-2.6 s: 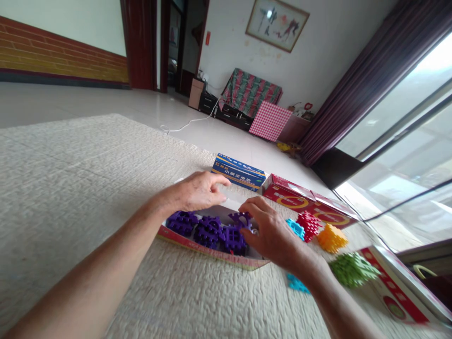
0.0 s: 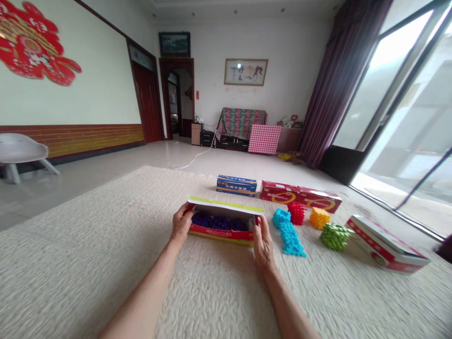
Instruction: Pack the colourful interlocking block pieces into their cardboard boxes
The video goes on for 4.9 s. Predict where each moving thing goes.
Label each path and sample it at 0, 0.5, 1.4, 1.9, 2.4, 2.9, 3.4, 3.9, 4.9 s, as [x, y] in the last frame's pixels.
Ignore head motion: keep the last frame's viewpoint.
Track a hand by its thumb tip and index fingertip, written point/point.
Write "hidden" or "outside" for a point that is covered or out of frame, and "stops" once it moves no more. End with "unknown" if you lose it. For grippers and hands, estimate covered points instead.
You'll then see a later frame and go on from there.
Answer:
right hand: [257, 227]/[259, 213] [258, 225]/[260, 211] [262, 224]/[265, 212] [260, 224]/[269, 212] [255, 229]/[270, 212] [268, 223]/[266, 217] [266, 222]/[265, 215] [262, 226]/[263, 215] [262, 228]/[261, 222]

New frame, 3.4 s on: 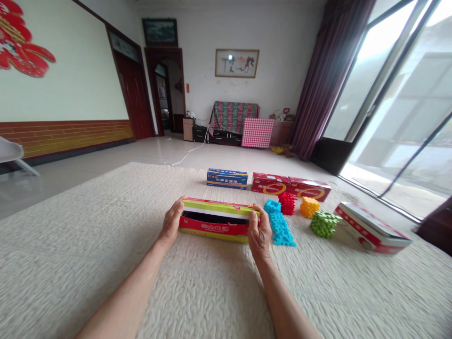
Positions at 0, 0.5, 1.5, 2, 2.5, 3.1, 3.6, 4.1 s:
red and yellow cardboard box: [217, 220] [218, 220] [217, 220] [217, 220] [217, 220] [219, 219] [206, 217] [191, 213]
left hand: [180, 202]/[187, 197] [185, 201]/[187, 197] [186, 205]/[187, 198] [186, 205]/[188, 197] [187, 207]/[189, 198] [189, 206]/[191, 200] [173, 205]/[174, 198] [154, 201]/[154, 199]
right hand: [255, 213]/[254, 207] [250, 217]/[252, 206] [251, 219]/[249, 213] [250, 222]/[248, 213] [250, 217]/[245, 216] [254, 216]/[254, 208] [238, 218]/[240, 207] [223, 232]/[223, 216]

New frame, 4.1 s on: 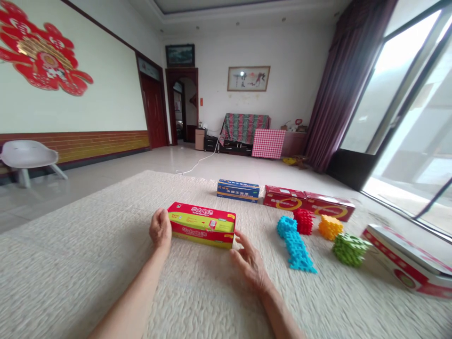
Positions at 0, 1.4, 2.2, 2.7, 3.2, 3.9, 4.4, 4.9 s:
red and yellow cardboard box: [201, 225] [186, 191] [190, 184] stops
blue cardboard box: [238, 190] [238, 190] [238, 190] [238, 190] [237, 190] [233, 245] [233, 256] [234, 256]
left hand: [166, 211]/[165, 209] [171, 195]/[164, 190] [182, 203]/[182, 197] [217, 198]/[223, 193] [226, 190]/[229, 192] [215, 247]/[218, 253] [213, 249]/[221, 239] [212, 253]/[221, 234]
right hand: [234, 249]/[234, 231] [210, 211]/[209, 199] [212, 212]/[207, 211] [243, 197]/[239, 190] [245, 193]/[242, 192] [251, 252]/[244, 251] [255, 257]/[251, 248] [260, 265]/[254, 246]

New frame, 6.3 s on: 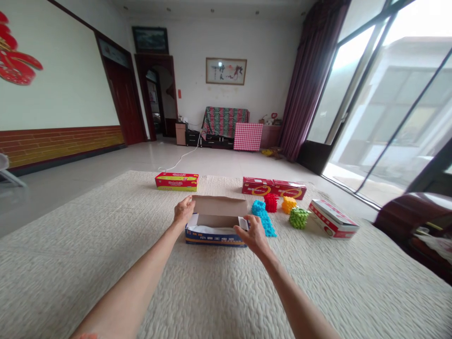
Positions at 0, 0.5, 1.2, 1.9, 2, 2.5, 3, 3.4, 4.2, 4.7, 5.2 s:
blue cardboard box: [217, 227] [217, 221] [214, 221] [213, 216] [214, 214] [215, 214] [216, 213] stops
left hand: [194, 202]/[194, 196] [191, 202]/[192, 198] [201, 211]/[197, 213] [184, 207]/[186, 199] [185, 206]/[187, 199] [185, 202]/[190, 200] [192, 204]/[193, 201] [190, 203]/[189, 201] [194, 203]/[195, 202] unknown
right hand: [238, 226]/[243, 220] [252, 215]/[254, 211] [242, 219]/[242, 215] [235, 224]/[240, 210] [236, 223]/[241, 210] [236, 222]/[241, 210] [239, 222]/[244, 210] [239, 223]/[243, 211] [251, 223]/[250, 214] [265, 231]/[266, 225] [263, 234]/[267, 228]

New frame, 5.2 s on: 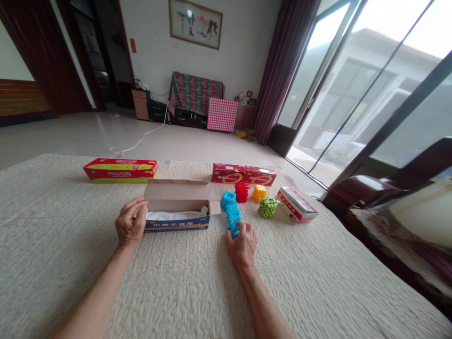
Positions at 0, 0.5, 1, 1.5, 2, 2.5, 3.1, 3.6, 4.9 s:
light blue square frame piece: hidden hidden [236, 226] [225, 232] [216, 241] [215, 243] [186, 212] [164, 212] [162, 216]
left hand: [143, 206]/[147, 204] [144, 206]/[148, 204] [138, 205]/[144, 203] [138, 206]/[144, 203] [139, 205]/[145, 202] [138, 204]/[143, 201] [153, 193]/[164, 191] [151, 192]/[161, 190] [156, 196]/[160, 193]
right hand: [231, 231]/[236, 224] [231, 230]/[236, 224] [232, 225]/[238, 218] [221, 231]/[226, 219] [220, 251]/[211, 233] [216, 249]/[208, 240] [182, 217]/[177, 205] [163, 215]/[160, 207] [238, 221]/[235, 218]

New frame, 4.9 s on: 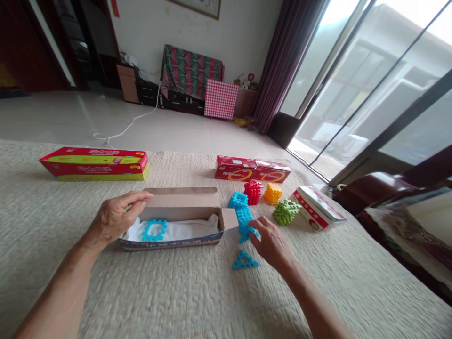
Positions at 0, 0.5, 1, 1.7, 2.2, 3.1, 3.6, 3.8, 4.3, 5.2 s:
light blue square frame piece: hidden [246, 231] [245, 226] [248, 224] [192, 219] [179, 230] stops
light blue square block piece: hidden hidden hidden hidden hidden [241, 219] [245, 215] [244, 217] [246, 222] [197, 225]
small light blue block piece: [245, 236] [243, 239] [243, 251] [243, 251] [243, 251] [243, 251] [243, 251] [243, 251] [243, 251] hidden
right hand: [252, 232]/[247, 227] [253, 232]/[250, 230] [252, 229]/[247, 226] [255, 220]/[252, 217] [199, 212]/[197, 211] [246, 191]/[244, 194] [241, 218]/[248, 205] [238, 223]/[245, 207] [244, 225]/[247, 214] [198, 218]/[208, 211]

